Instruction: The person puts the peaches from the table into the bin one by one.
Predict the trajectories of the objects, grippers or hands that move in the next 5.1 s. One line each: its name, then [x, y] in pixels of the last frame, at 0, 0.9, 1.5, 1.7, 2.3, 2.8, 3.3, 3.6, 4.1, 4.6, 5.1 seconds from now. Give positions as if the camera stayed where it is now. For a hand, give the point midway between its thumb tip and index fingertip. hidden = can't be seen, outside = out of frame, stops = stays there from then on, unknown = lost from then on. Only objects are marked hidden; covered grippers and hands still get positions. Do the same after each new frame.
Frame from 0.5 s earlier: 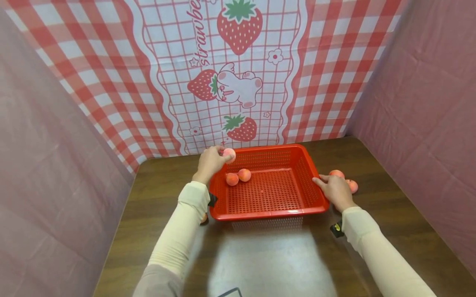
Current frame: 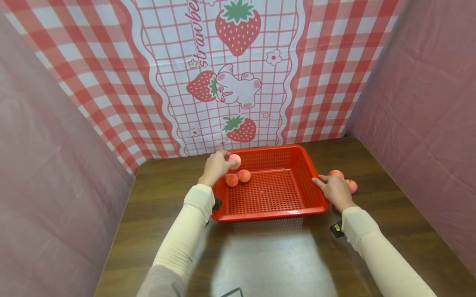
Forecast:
pink peach: [234, 162] [239, 176] [236, 189] [236, 192] [234, 194] stops
left hand: [238, 158] [243, 176] [242, 186] [242, 189] [239, 190] [239, 186] [239, 181] [240, 176] [234, 170] [226, 167] [219, 166]

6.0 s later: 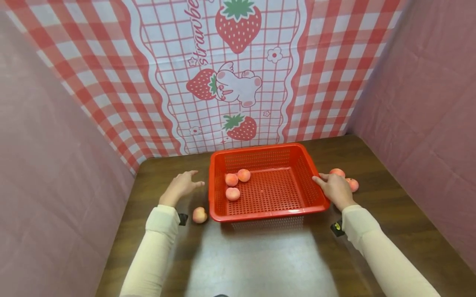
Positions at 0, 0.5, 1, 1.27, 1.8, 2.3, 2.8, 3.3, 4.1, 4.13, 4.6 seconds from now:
left hand: [206, 176] [204, 187] [206, 195] [207, 199] [206, 205] [207, 210] stops

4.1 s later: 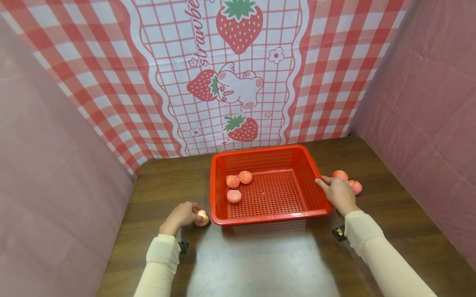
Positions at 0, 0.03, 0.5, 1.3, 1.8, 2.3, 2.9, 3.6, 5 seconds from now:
pale yellow and pink peach: [202, 218] [202, 218] [201, 217] [197, 210] [195, 201] [195, 192] [202, 180] [220, 168] [245, 176]
left hand: [208, 215] [208, 215] [207, 214] [204, 206] [200, 197] [200, 188] [206, 177] [225, 166] [250, 173]

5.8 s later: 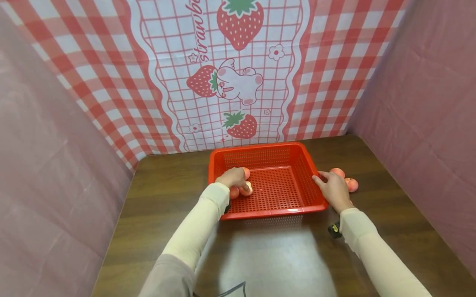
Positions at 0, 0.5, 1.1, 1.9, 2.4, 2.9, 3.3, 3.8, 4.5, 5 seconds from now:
left hand: [251, 188] [249, 188] [248, 174] [228, 164] [219, 168] [215, 172] stops

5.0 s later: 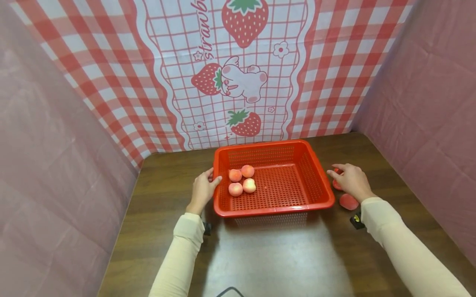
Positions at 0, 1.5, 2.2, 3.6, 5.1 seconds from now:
reddish peach: hidden [354, 182] [355, 184] [355, 169] [311, 148]
right hand: [332, 169] [354, 178] [357, 180] [357, 163] [315, 144]

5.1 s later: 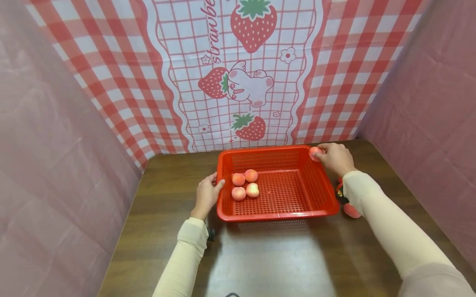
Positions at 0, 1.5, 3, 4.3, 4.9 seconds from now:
reddish peach: [316, 153] [293, 169] [297, 173] stops
right hand: [320, 150] [296, 166] [301, 161] [319, 158] [328, 160]

